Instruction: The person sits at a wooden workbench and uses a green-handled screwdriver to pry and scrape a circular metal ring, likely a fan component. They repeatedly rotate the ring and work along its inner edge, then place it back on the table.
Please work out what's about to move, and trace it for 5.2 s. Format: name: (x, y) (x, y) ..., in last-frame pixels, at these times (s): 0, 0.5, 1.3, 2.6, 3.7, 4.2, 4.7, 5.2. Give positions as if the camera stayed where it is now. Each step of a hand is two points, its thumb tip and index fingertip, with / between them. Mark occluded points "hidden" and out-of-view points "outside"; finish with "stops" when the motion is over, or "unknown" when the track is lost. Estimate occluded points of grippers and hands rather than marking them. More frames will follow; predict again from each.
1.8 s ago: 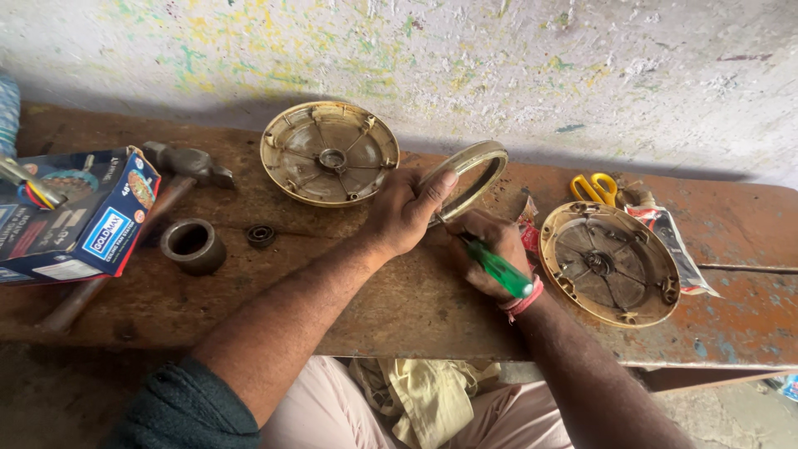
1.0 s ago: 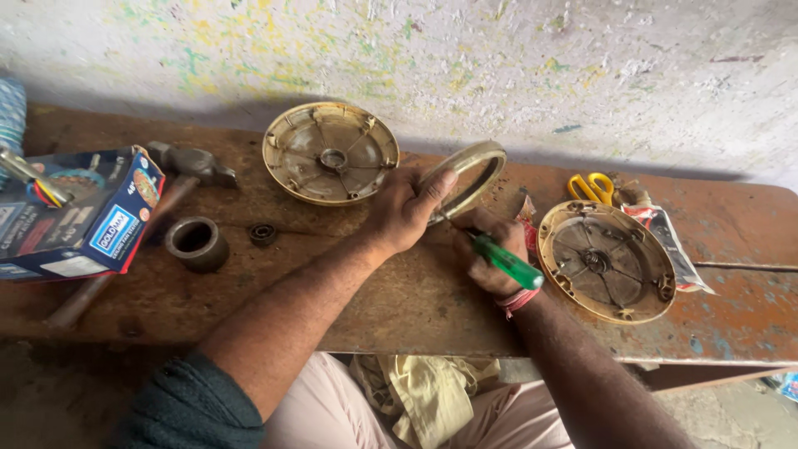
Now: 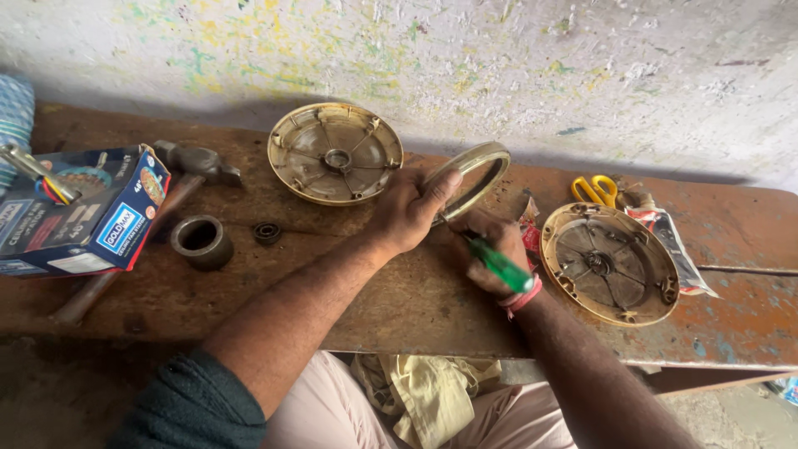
green-handled screwdriver: (489, 257) (494, 260) (502, 242) (497, 242) (490, 257) stops
left hand: (451, 180)/(437, 213) (452, 179)/(436, 210) (446, 191)/(435, 181) (431, 172)/(429, 181) (443, 182)/(427, 192) stops
right hand: (450, 244)/(451, 223) (460, 241)/(457, 229) (467, 233)/(464, 217) (456, 229)/(461, 222) (457, 238)/(462, 234) stops

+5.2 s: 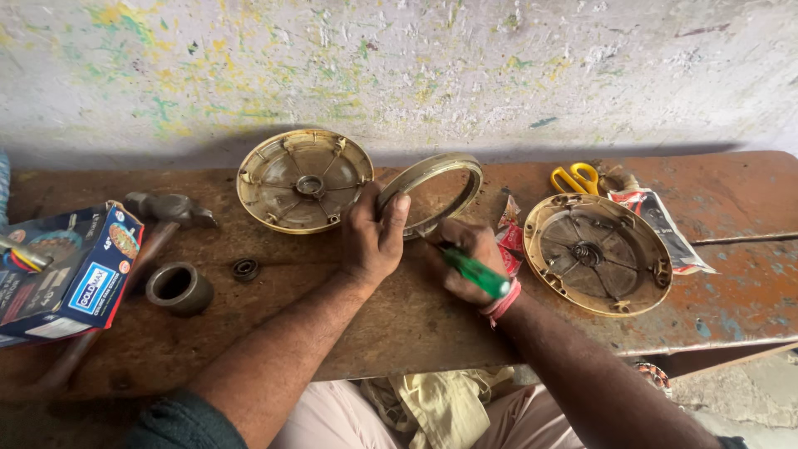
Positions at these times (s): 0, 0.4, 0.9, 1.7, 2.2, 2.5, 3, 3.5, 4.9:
green-handled screwdriver: (463, 264) (475, 258) (460, 262) (484, 246) (467, 258) (467, 259) (458, 258) (458, 258) (472, 259)
left hand: (402, 198)/(392, 210) (400, 196)/(390, 209) (401, 197)/(391, 208) (402, 195)/(392, 204) (400, 194)/(393, 204) (401, 196)/(394, 206) (399, 195)/(392, 204) (401, 193)/(391, 206) (408, 197)/(408, 188)
right hand: (430, 249)/(433, 242) (437, 244)/(437, 234) (426, 246)/(431, 243) (446, 234)/(449, 232) (431, 250)/(437, 244) (430, 248)/(438, 244) (429, 245)/(437, 239) (430, 246)/(433, 239) (435, 247)/(441, 245)

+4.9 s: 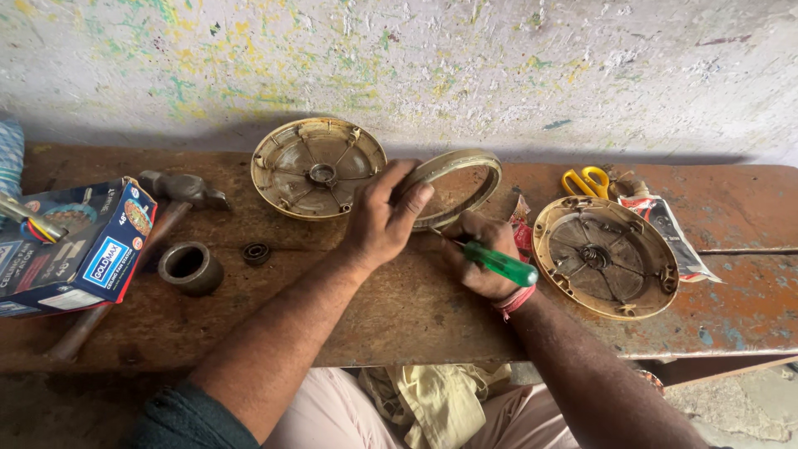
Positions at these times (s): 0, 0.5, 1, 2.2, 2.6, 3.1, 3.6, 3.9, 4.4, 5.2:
green-handled screwdriver: (485, 257) (480, 256) (480, 249) (490, 223) (488, 215) (483, 188) stops
left hand: (426, 191)/(425, 183) (420, 183)/(409, 198) (424, 188)/(412, 199) (418, 209)/(406, 204) (417, 211)/(410, 206) (407, 203)/(398, 204) (417, 206)/(406, 205) stops
right hand: (448, 243)/(454, 241) (441, 243)/(449, 239) (441, 242)/(453, 239) (451, 224)/(447, 214) (450, 219)/(457, 219) (449, 209)/(451, 210) (438, 208)/(445, 209) (441, 210)/(449, 215) (437, 210)/(442, 212) (436, 211)/(441, 210)

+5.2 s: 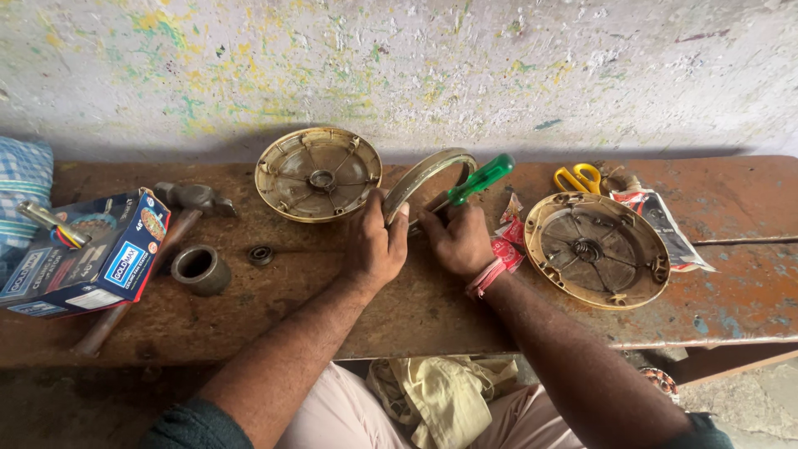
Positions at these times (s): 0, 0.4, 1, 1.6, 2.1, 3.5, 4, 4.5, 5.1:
green-handled screwdriver: (465, 191) (475, 185) (476, 183) (466, 189) (479, 183) (455, 194) (455, 198) (483, 196) (475, 199)
left hand: (403, 209)/(396, 209) (404, 209)/(397, 208) (404, 211)/(396, 210) (404, 211)/(396, 211) (403, 210)/(396, 210) (407, 210)/(396, 207) (407, 210)/(398, 209) (409, 189)/(402, 198) (405, 176)/(398, 181)

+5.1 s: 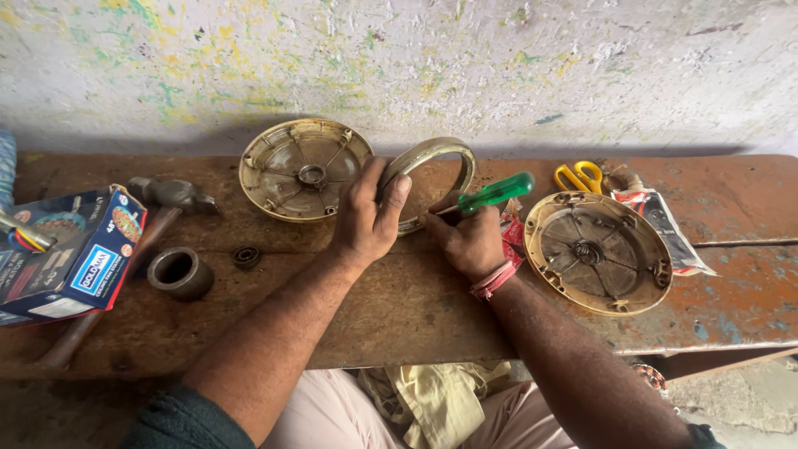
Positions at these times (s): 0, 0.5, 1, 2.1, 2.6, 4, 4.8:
green-handled screwdriver: (478, 200) (472, 217) (476, 212) (483, 215) (486, 213) (471, 221) (470, 218)

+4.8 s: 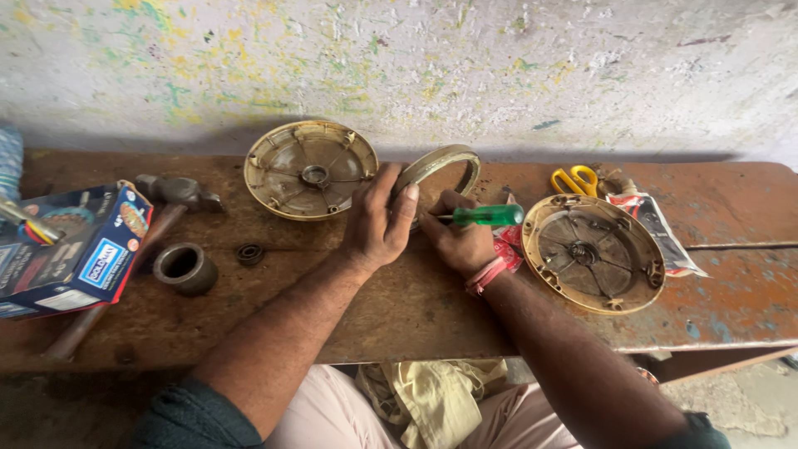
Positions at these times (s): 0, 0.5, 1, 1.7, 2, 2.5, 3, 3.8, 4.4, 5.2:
green-handled screwdriver: (473, 217) (471, 217) (472, 217) (521, 207) (538, 170) (489, 189) (464, 191) stops
left hand: (415, 186)/(415, 179) (414, 185)/(415, 182) (414, 186)/(418, 173) (403, 182)/(410, 175) (399, 180)/(404, 171) (412, 180)/(413, 168) (404, 176)/(406, 161) (409, 180)/(410, 158) (407, 182)/(417, 171) (405, 170)/(407, 163)
right hand: (427, 220)/(437, 222) (426, 221)/(435, 222) (428, 220)/(437, 220) (460, 207)/(457, 213) (492, 197)/(502, 188) (494, 213)/(495, 202) (473, 245)/(469, 238) (455, 216)/(453, 204) (449, 221)/(449, 207) (405, 244)/(396, 234)

